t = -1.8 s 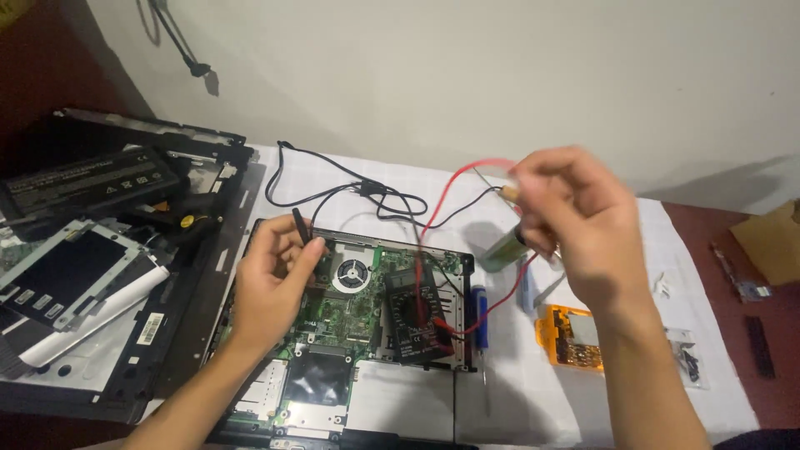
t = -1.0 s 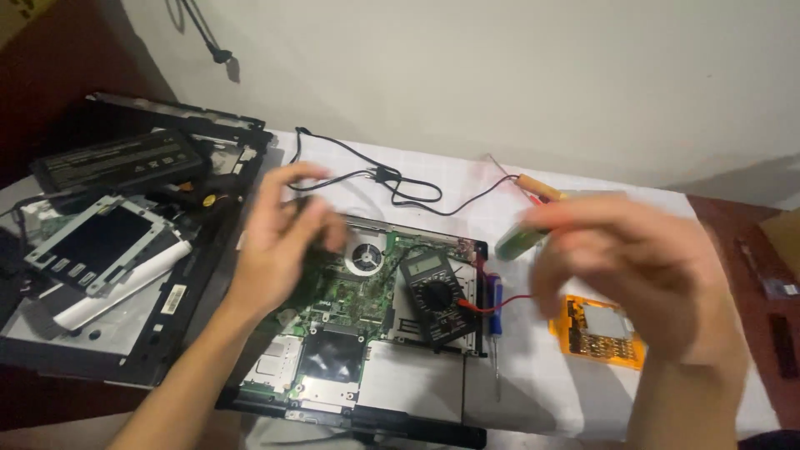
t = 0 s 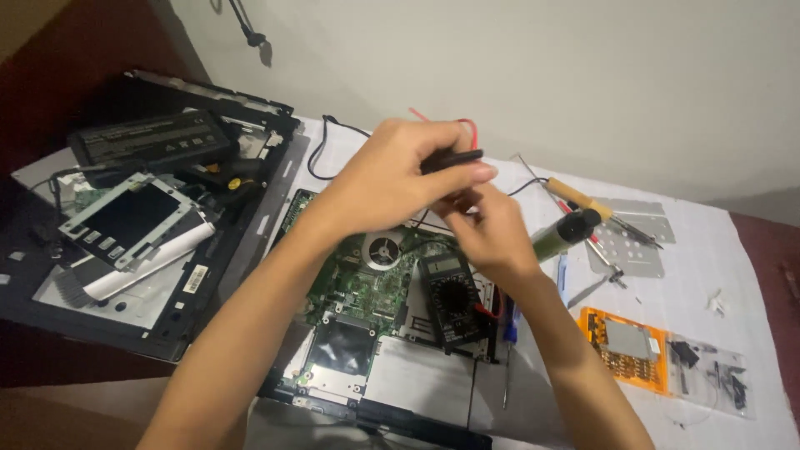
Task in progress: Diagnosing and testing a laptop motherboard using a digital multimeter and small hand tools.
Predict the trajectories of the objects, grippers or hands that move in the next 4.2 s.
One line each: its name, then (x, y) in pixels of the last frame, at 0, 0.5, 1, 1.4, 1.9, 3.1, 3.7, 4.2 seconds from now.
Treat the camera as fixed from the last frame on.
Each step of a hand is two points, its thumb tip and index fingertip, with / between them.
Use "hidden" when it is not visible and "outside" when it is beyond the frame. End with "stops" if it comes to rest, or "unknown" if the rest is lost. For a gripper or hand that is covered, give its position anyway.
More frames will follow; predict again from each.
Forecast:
black multimeter probe: (452, 159) (431, 151) (295, 66) (350, 186) (348, 207) (366, 242) stops
red multimeter probe: (471, 162) (475, 198) (494, 221) (440, 222) (417, 240) (413, 244) (412, 248) (409, 251)
left hand: (479, 173)/(457, 180) (467, 166)/(411, 175) (260, 27)/(281, 44) (369, 192)/(383, 191) (361, 216)/(356, 206) (372, 256)/(380, 254) (374, 244)/(373, 254) (373, 247)/(377, 248)
right hand: (443, 206)/(447, 201) (473, 171)/(488, 132) (497, 162)/(468, 195) (451, 205)/(441, 206) (413, 244)/(405, 242) (418, 240)/(402, 239) (413, 248)/(406, 241) (414, 248)/(408, 240)

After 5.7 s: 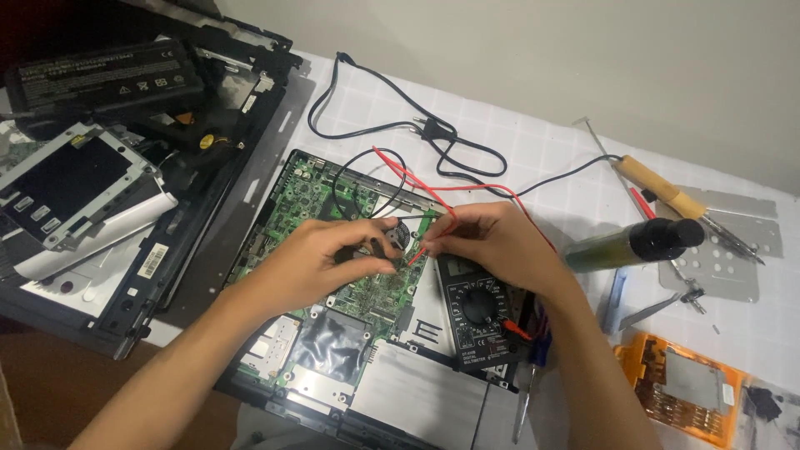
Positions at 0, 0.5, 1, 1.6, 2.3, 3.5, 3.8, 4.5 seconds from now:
black multimeter probe: (378, 249) (377, 249) (375, 247) (354, 238) (332, 245) (363, 242) (366, 252) (375, 261)
left hand: (392, 275)/(390, 268) (392, 274)/(391, 266) (393, 272)/(392, 262) (381, 273)/(383, 183) (333, 256)/(324, 211) (382, 260)/(376, 239) (385, 274)/(386, 256) (385, 296)/(383, 213)
right hand: (429, 251)/(420, 243) (433, 256)/(426, 248) (437, 257)/(431, 250) (441, 244)/(437, 241) (443, 235)/(435, 221) (445, 241)/(428, 219) (444, 245)/(429, 219) (439, 251)/(428, 219)

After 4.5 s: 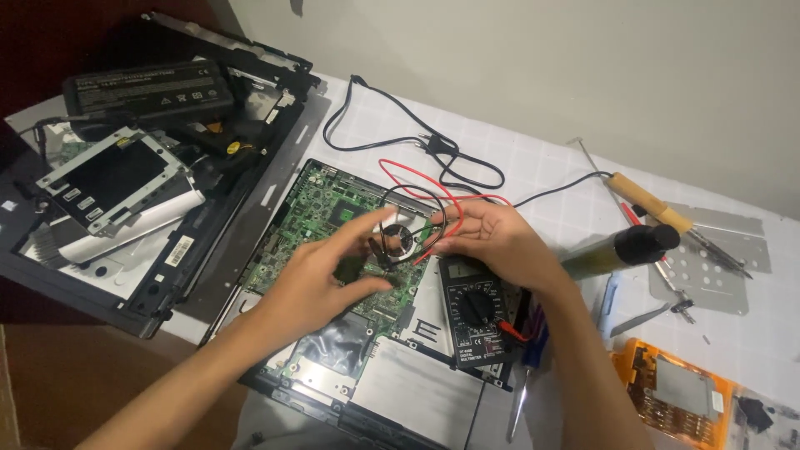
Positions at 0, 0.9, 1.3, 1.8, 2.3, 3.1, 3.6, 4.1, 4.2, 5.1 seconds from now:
black digital multimeter: (475, 309) (498, 310) (418, 335) (409, 363) stops
black multimeter probe: (380, 256) (367, 232) (367, 232) (367, 232) (371, 219) (371, 227) (369, 230) (376, 236) (375, 235) (378, 256)
red multimeter probe: (430, 250) (455, 224) (447, 231) (427, 249) (431, 244) (428, 255) (424, 257) (429, 249) (427, 254) (420, 267)
left hand: (388, 288)/(389, 210) (521, 364)/(485, 252) (421, 336)/(414, 268) (403, 357)/(395, 284) (384, 242)/(368, 191) (381, 245)/(382, 202) (379, 248)/(381, 219) (355, 224)/(381, 223) (359, 223)/(379, 221) (370, 235)/(375, 200)
right hand: (439, 251)/(429, 222) (474, 215)/(466, 205) (466, 215)/(456, 207) (442, 230)/(427, 227) (451, 231)/(443, 218) (430, 249)/(428, 233) (430, 248)/(427, 235) (434, 246)/(429, 231) (434, 245)/(429, 231) (425, 260)/(418, 246)

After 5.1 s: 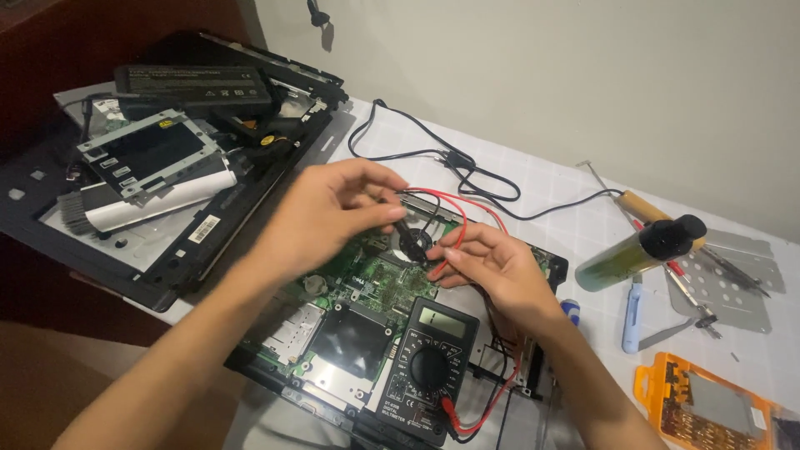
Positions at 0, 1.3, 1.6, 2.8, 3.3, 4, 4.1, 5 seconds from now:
black multimeter probe: (408, 238) (402, 208) (403, 218) (408, 241) (410, 236) stops
red multimeter probe: (442, 264) (441, 267) (449, 253) (448, 248) stops
left hand: (400, 217)/(405, 185) (411, 220)/(416, 220) (413, 237)/(415, 228) (420, 268)/(414, 264) (420, 263)/(414, 257) stops

